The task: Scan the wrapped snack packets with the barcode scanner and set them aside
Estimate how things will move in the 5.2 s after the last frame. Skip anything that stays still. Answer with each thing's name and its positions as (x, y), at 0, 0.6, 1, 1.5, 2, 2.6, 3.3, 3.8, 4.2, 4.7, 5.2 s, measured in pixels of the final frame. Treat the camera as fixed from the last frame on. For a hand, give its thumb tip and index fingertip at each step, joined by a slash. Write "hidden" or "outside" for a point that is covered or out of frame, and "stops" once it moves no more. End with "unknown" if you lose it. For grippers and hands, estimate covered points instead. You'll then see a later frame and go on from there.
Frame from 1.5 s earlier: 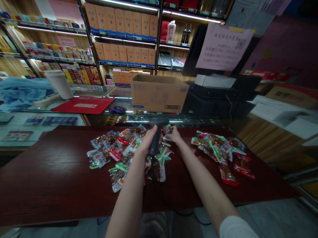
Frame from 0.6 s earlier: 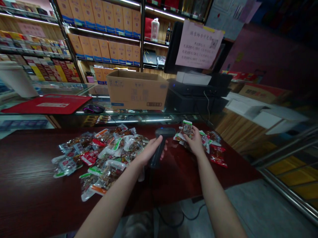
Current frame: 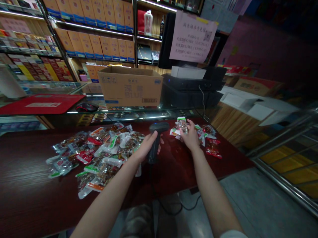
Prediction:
black handheld barcode scanner: (156, 139) (132, 140) (124, 139) (110, 136) (116, 140) (121, 139) (157, 150) (159, 157) (160, 159) (156, 157) (154, 155)
green-edged clear snack packet: (182, 125) (193, 129) hidden hidden hidden hidden hidden hidden hidden hidden hidden
green-edged clear snack packet: hidden hidden hidden hidden (141, 139) (170, 131) (193, 144) (186, 144) (183, 143) (192, 143) (199, 133)
left hand: (158, 130)/(163, 139) (136, 132)/(138, 137) (128, 133)/(129, 134) (109, 132)/(110, 130) (118, 134)/(118, 136) (124, 134)/(127, 133) (166, 148)/(161, 148) (168, 156)/(163, 157) (169, 158)/(165, 160) (163, 155)/(163, 155) (159, 152)/(163, 152)
right hand: (181, 130)/(187, 120) (187, 130)/(192, 125) (185, 132)/(186, 127) (181, 134)/(183, 128) (147, 144)/(145, 135) (176, 135)/(176, 137) (192, 147)/(195, 144) (183, 147)/(188, 142) (183, 148)/(184, 144) (189, 147)/(193, 140) (197, 135)/(203, 132)

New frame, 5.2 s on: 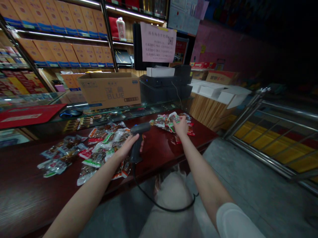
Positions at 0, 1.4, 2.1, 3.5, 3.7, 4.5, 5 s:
black handheld barcode scanner: (137, 139) (116, 128) (119, 129) (133, 135) (133, 135) (129, 133) (123, 131)
green-edged clear snack packet: hidden (131, 136) (150, 119) (166, 122) (172, 119) (168, 123) (165, 121)
left hand: (140, 134)/(145, 137) (118, 122)/(125, 126) (122, 124)/(127, 128) (138, 130)/(138, 137) (137, 130)/(137, 137) (133, 127)/(133, 134) (127, 128)/(126, 132)
right hand: (174, 121)/(178, 118) (131, 140)/(134, 134) (153, 120)/(157, 121) (167, 121)/(171, 122) (171, 121)/(176, 119) (168, 127)/(170, 120) (163, 127)/(162, 121)

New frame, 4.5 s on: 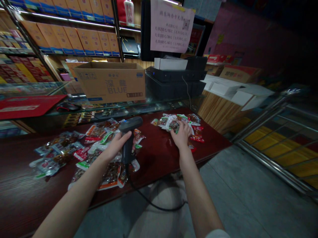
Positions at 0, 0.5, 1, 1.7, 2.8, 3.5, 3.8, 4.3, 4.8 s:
black handheld barcode scanner: (128, 137) (122, 134) (117, 133) (117, 136) (132, 141) (127, 138) (118, 135) (117, 134) (116, 133)
orange-edged clear snack packet: hidden hidden (134, 134) (140, 131) (162, 118) (169, 117) (179, 120) stops
orange-edged clear snack packet: hidden hidden hidden (142, 139) (149, 135) (149, 135) (149, 135) (149, 135) (149, 131)
left hand: (133, 132)/(133, 138) (126, 132)/(126, 134) (120, 130)/(120, 131) (121, 131)/(120, 134) (138, 137)/(139, 141) (132, 132)/(135, 135) (127, 131)/(125, 133) stops
right hand: (173, 130)/(177, 122) (168, 130)/(168, 123) (162, 131)/(159, 128) (140, 136)/(143, 131) (161, 122)/(165, 117) (169, 120)/(175, 113) (181, 121)/(185, 117) (167, 125)/(170, 119) (153, 135)/(152, 131)

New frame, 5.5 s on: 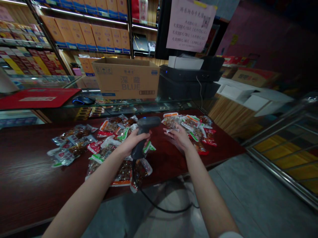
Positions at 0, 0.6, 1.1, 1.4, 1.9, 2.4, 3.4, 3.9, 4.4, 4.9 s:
black handheld barcode scanner: (143, 135) (142, 134) (135, 129) (133, 128) (125, 130) (121, 129) (137, 130) (134, 129) (141, 134) (136, 134)
orange-edged clear snack packet: (171, 122) (173, 121) (193, 122) (193, 122) hidden hidden hidden hidden hidden hidden
orange-edged clear snack packet: hidden hidden hidden hidden hidden hidden (152, 135) (164, 124) (166, 124) (156, 136)
left hand: (152, 135)/(150, 134) (151, 132)/(146, 132) (142, 124)/(139, 127) (139, 124)/(137, 128) (127, 124)/(126, 127) (123, 124)/(124, 126) (142, 125)/(140, 128) (138, 124)/(137, 126) (146, 130)/(144, 131) (141, 126)/(140, 128)
right hand: (169, 130)/(171, 125) (172, 127)/(173, 124) (193, 123)/(194, 119) (193, 122)/(196, 117) (160, 138)/(159, 131) (143, 153)/(143, 144) (158, 133)/(160, 132) (171, 127)/(173, 126) (174, 127)/(173, 126) (158, 132)/(158, 132)

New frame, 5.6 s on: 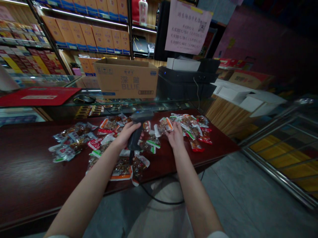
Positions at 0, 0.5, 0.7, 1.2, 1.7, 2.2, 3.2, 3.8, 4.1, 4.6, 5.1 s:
black handheld barcode scanner: (137, 130) (138, 130) (139, 130) (141, 131) (143, 132) (140, 130) (140, 129) (137, 125) (138, 127) (141, 129) (144, 132)
orange-edged clear snack packet: (164, 126) (163, 126) (164, 125) (168, 122) (166, 122) (178, 118) (191, 117) stops
green-edged clear snack packet: hidden hidden hidden hidden hidden (151, 137) (151, 137) (151, 137) (152, 137) (165, 133) (180, 120)
left hand: (141, 124)/(141, 126) (144, 125)/(143, 127) (144, 125)/(143, 127) (146, 126)/(144, 129) (149, 128)/(146, 133) (147, 125)/(144, 129) (146, 124)/(143, 129) (142, 121)/(144, 126) (141, 122)/(143, 127) (146, 125)/(146, 130) (151, 128)/(151, 133)
right hand: (173, 123)/(173, 124) (166, 125)/(167, 123) (162, 127)/(166, 121) (165, 127)/(169, 122) (165, 127)/(167, 122) (178, 122)/(183, 114) (183, 127)/(184, 122) (154, 144)/(157, 137) (154, 143)/(159, 139) (163, 137)/(168, 130) (177, 123)/(181, 117)

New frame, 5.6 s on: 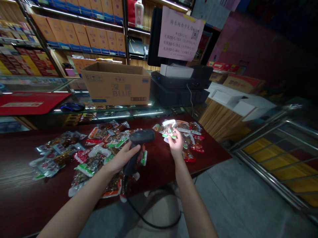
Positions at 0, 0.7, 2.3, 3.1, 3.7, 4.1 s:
black handheld barcode scanner: (136, 149) (132, 143) (131, 138) (142, 142) (145, 147) (143, 145)
green-edged clear snack packet: (169, 130) (185, 125) hidden hidden hidden hidden
green-edged clear snack packet: (142, 157) (142, 157) (153, 144) (167, 133) stops
left hand: (141, 146)/(141, 149) (137, 139)/(139, 139) (136, 129)/(137, 133) (146, 137)/(147, 144) (152, 142)/(151, 152) (148, 139)/(149, 145)
right hand: (169, 136)/(173, 128) (182, 127)/(183, 123) (154, 144)/(157, 139) (167, 136)/(171, 137) (166, 137)/(170, 137) (169, 137)/(174, 135)

